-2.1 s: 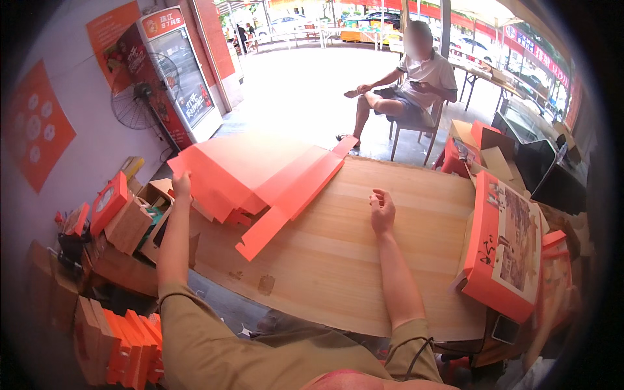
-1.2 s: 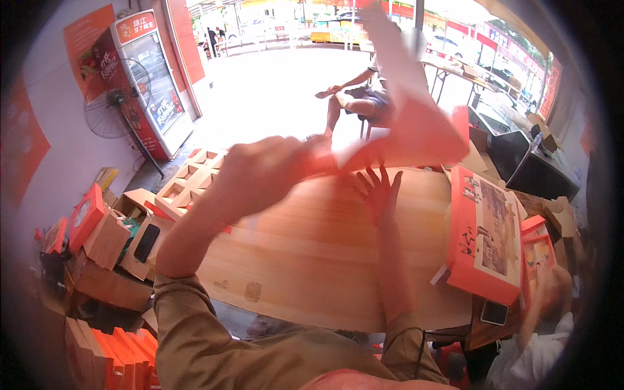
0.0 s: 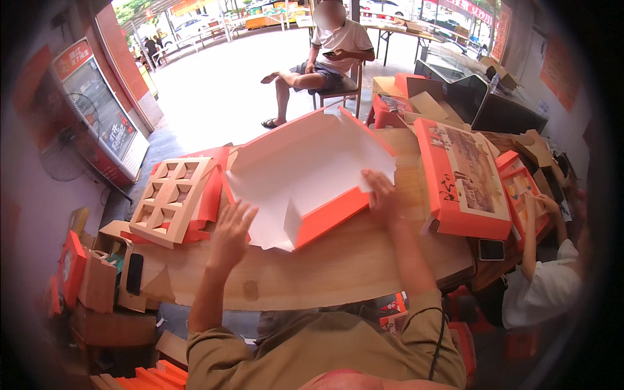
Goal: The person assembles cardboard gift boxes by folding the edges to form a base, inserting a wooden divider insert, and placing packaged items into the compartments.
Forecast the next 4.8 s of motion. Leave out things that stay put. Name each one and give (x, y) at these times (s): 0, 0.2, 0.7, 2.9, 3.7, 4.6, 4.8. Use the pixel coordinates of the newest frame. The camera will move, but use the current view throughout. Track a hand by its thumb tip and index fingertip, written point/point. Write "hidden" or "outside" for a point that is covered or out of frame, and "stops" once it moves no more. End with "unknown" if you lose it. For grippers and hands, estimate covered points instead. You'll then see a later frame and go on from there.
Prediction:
orange cardboard gift box base with white interior: (307, 179) (309, 174) (316, 171) (322, 179) (325, 182) (321, 214) (314, 213)
left hand: (242, 228)/(253, 208) (295, 260)/(296, 232) (277, 235)/(286, 222) (289, 240)/(285, 225) (273, 221)/(266, 209) (271, 168)/(271, 153) (271, 178)/(276, 160)
right hand: (371, 189)/(364, 174) (359, 201)/(352, 187) (348, 219)/(351, 199) (340, 223)/(341, 207) (345, 235)/(360, 224) (337, 233)/(343, 225) (344, 187)/(355, 171)

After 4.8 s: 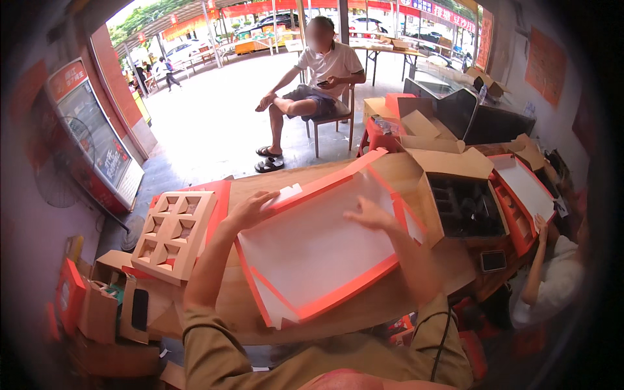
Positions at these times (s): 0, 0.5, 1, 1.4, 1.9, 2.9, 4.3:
left hand: (275, 211)/(278, 193) (275, 216)/(277, 191) (274, 217)/(272, 192) (273, 221)/(274, 194) (266, 222)/(271, 213) (269, 231)/(280, 205) (269, 239)/(279, 211)
right hand: (347, 216)/(356, 198) (358, 176)/(374, 165) (356, 176)/(359, 172) (349, 175)/(352, 160) (327, 211)/(323, 192) (332, 240)/(335, 239) (374, 245)/(381, 230)

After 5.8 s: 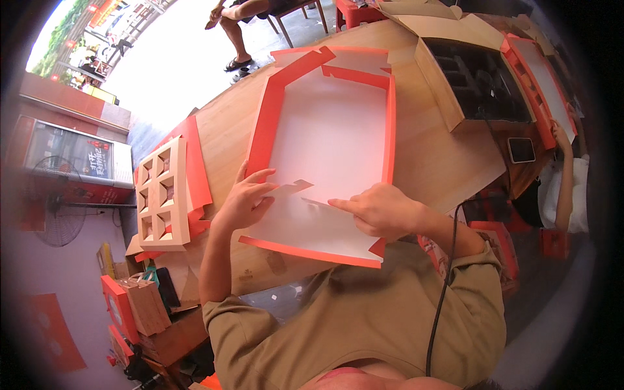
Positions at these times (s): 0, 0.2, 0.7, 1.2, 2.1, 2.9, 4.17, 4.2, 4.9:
orange cardboard gift box base with white interior: (330, 151) (329, 152) (325, 150) (325, 151) (328, 156) (332, 162) (329, 174) stops
left hand: (269, 197)/(278, 188) (270, 197)/(279, 190) (281, 200)/(290, 196) (282, 196)/(291, 191) (275, 147)/(276, 130) (297, 187)/(299, 174) (287, 124)/(291, 120) stops
right hand: (361, 217)/(335, 201) (361, 213)/(336, 193) (361, 209)/(329, 183) (358, 211)/(327, 184) (376, 228)/(340, 223) (349, 115)/(335, 92) (336, 95)/(322, 89) (336, 95)/(323, 90) (339, 98)/(325, 95)

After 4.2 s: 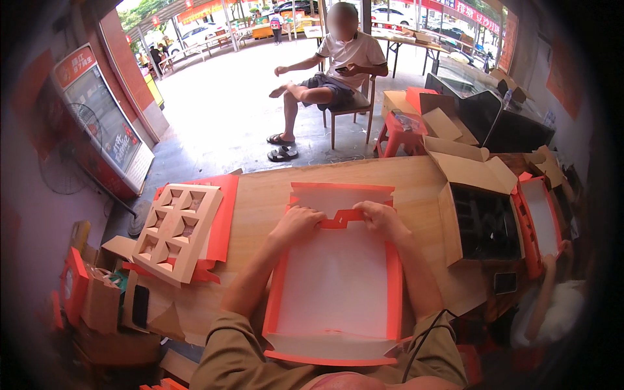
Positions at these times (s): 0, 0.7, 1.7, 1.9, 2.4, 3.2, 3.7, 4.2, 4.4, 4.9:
left hand: (316, 224)/(320, 222) (315, 223)/(319, 222) (315, 223)/(320, 221) (315, 223)/(319, 220) (305, 214)/(307, 213) (290, 204)/(283, 200) (287, 199)/(288, 197) (285, 223)/(291, 217) (297, 228)/(292, 220) (299, 220)/(296, 218)
right hand: (365, 214)/(356, 206) (366, 218)/(356, 211) (365, 221)/(354, 214) (364, 222)/(352, 217) (371, 216)/(358, 204) (392, 202)/(397, 200) (383, 204)/(387, 199) (384, 213)/(385, 209) (383, 213)/(385, 211) (391, 224)/(393, 213)

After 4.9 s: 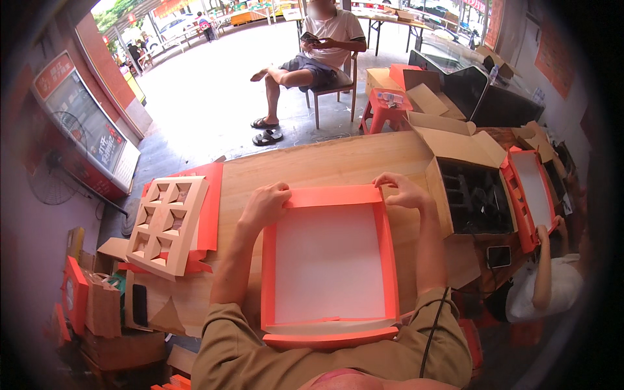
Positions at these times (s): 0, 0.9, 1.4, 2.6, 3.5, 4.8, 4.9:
orange cardboard gift box base with white interior: (329, 263) (329, 267) (327, 266) (327, 264) (322, 262) (336, 236) (336, 236)
left hand: (285, 202)/(283, 200) (293, 212)/(289, 211) (300, 212)/(296, 206) (283, 199)/(285, 199) (271, 202)/(272, 193) (270, 298)/(281, 266) (270, 297)/(282, 266)
right hand: (379, 201)/(380, 190) (360, 209)/(363, 206) (351, 210)/(341, 187) (366, 196)/(362, 189) (368, 199)/(366, 190) (372, 324)/(369, 293) (371, 321)/(369, 293)

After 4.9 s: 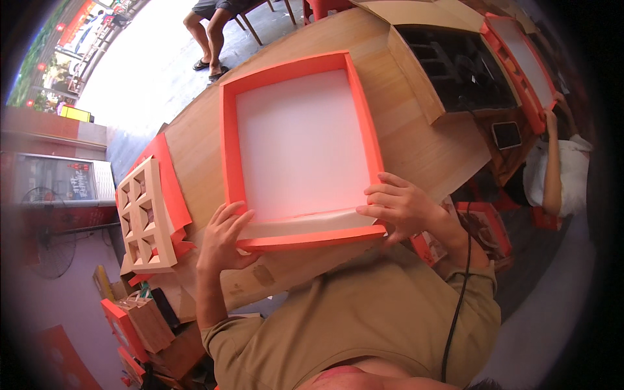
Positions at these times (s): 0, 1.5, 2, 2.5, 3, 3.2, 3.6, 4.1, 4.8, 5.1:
orange cardboard gift box base with white interior: (299, 154) (294, 137) (306, 129) (307, 127) (303, 124) (307, 124) (305, 127) (304, 130) (295, 134) (293, 134)
left hand: (261, 248)/(255, 211) (263, 222)/(241, 191) (267, 193)/(257, 181) (282, 177)/(275, 182) (295, 181)/(290, 186) (299, 182)/(292, 186) (304, 192)/(301, 187) (298, 209)/(295, 194) (292, 210)/(280, 203) (295, 212)/(287, 198)
right hand: (377, 240)/(361, 210) (371, 202)/(375, 168) (370, 203)/(376, 170) (369, 209)/(354, 183) (345, 206)/(343, 178) (344, 204)/(342, 180) (348, 201)/(347, 183) (350, 197)/(353, 185) (355, 192)/(367, 181) (361, 187)/(364, 171)

